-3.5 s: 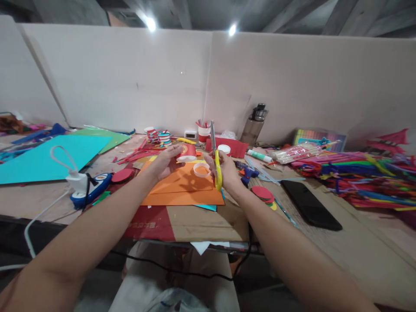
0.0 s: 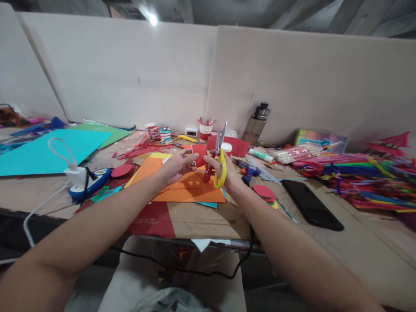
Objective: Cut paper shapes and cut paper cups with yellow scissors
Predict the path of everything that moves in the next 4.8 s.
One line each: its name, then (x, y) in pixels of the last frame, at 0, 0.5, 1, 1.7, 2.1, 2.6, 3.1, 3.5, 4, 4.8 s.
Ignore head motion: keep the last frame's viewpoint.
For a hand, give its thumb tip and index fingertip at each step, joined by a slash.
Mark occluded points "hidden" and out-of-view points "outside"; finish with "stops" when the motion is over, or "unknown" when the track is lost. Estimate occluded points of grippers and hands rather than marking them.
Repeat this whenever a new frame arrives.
yellow and red handled scissors: (220, 156) (220, 156) (215, 161) (208, 168) (208, 169) (208, 170) (217, 154) (213, 154) (219, 152) (217, 152)
cut red paper cup wall: (199, 154) (200, 154) (200, 154) (179, 139) (181, 140) (181, 141) (183, 141) (197, 163) (196, 158) (193, 155)
left hand: (200, 154)/(197, 153) (202, 160)/(198, 151) (204, 159)/(201, 157) (181, 141)/(177, 145) (183, 143)/(178, 146) (183, 144)/(176, 146) (184, 147)/(183, 140) (193, 169)/(200, 159) (190, 160)/(196, 155) (192, 157)/(196, 151)

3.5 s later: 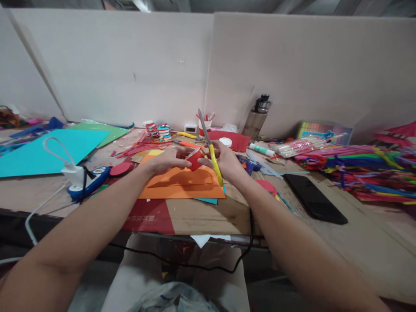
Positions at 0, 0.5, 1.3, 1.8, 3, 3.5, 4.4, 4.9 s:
yellow and red handled scissors: (211, 149) (217, 147) (216, 147) (210, 147) (216, 149) (219, 147) (221, 148) (217, 150)
cut red paper cup wall: (196, 159) (194, 154) (192, 151) (195, 162) (197, 150) (195, 147) (201, 150) (194, 149)
left hand: (192, 165)/(199, 155) (188, 156)/(195, 151) (190, 153)/(194, 147) (194, 167)/(200, 155) (196, 148)/(194, 150) (197, 154)/(196, 145) (201, 163)/(202, 152) (191, 144)/(193, 151)
right hand: (197, 161)/(204, 145) (202, 149)/(206, 147) (201, 152)/(208, 144) (197, 162)/(204, 145) (202, 153)/(210, 146) (212, 141)/(211, 147) (206, 148)/(212, 147) (209, 142)/(210, 147)

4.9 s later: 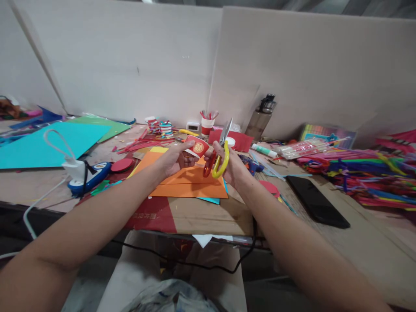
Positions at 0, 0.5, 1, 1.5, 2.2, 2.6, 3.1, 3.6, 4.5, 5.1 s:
yellow and red handled scissors: (222, 149) (221, 150) (220, 150) (212, 155) (207, 162) stops
cut red paper cup wall: (198, 147) (198, 148) (200, 151) (177, 134) (179, 133) (180, 133) (179, 133) (180, 135) (181, 137) (184, 137)
left hand: (195, 142)/(196, 149) (194, 142)/(198, 151) (207, 153)/(202, 155) (180, 133)/(178, 136) (182, 136)/(180, 137) (182, 136)/(179, 138) (182, 136)/(180, 138) (181, 138)/(181, 139) (182, 142)/(181, 143) (184, 139)/(178, 144)
right hand: (214, 141)/(214, 145) (209, 142)/(212, 149) (205, 149)/(215, 147) (201, 155)/(204, 156) (196, 164)/(199, 168) stops

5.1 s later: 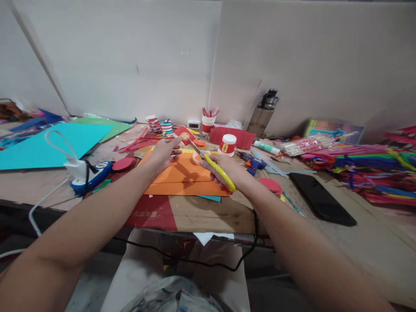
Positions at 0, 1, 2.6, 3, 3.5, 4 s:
right hand: (196, 161)/(201, 166) (194, 162)/(200, 168) (194, 163)/(198, 165) (194, 164)/(197, 165) (201, 168)/(198, 167) (201, 168)/(198, 166)

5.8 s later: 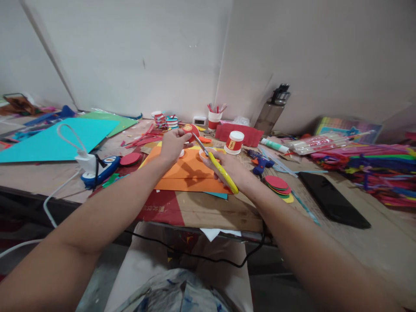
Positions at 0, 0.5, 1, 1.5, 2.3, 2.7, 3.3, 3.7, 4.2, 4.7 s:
yellow and red handled scissors: hidden (214, 158) (214, 157) (216, 157) (215, 157) (216, 156) (215, 156) (214, 156) (215, 157) (230, 135)
cut red paper cup wall: (190, 132) (193, 129) (190, 130) (194, 131) (193, 131) (194, 130) (194, 128) (190, 131) (189, 140) (207, 149)
left hand: (193, 134)/(188, 136) (196, 136)/(192, 136) (194, 136)/(188, 133) (195, 134)/(191, 137) (195, 133)/(189, 135) (194, 133)/(191, 135) (193, 131)/(192, 134) (191, 127)/(189, 132) (193, 135)/(192, 139) (206, 153)/(203, 152)

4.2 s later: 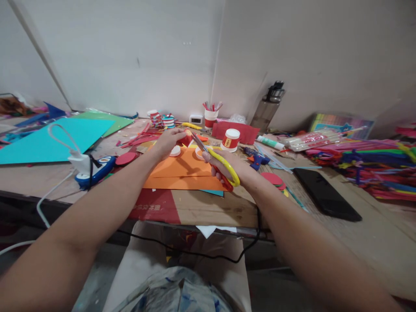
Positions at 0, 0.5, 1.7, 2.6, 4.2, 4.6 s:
yellow and red handled scissors: (211, 155) (225, 133) (215, 143) (209, 152) stops
cut red paper cup wall: (185, 139) (202, 147) (184, 129) hidden (186, 131) hidden
left hand: (188, 133)/(188, 137) (201, 151)/(198, 150) (189, 131)/(187, 127) unknown
right hand: (200, 154)/(204, 162) (208, 145)/(218, 130) (206, 145)/(208, 146) (201, 156)/(201, 157) stops

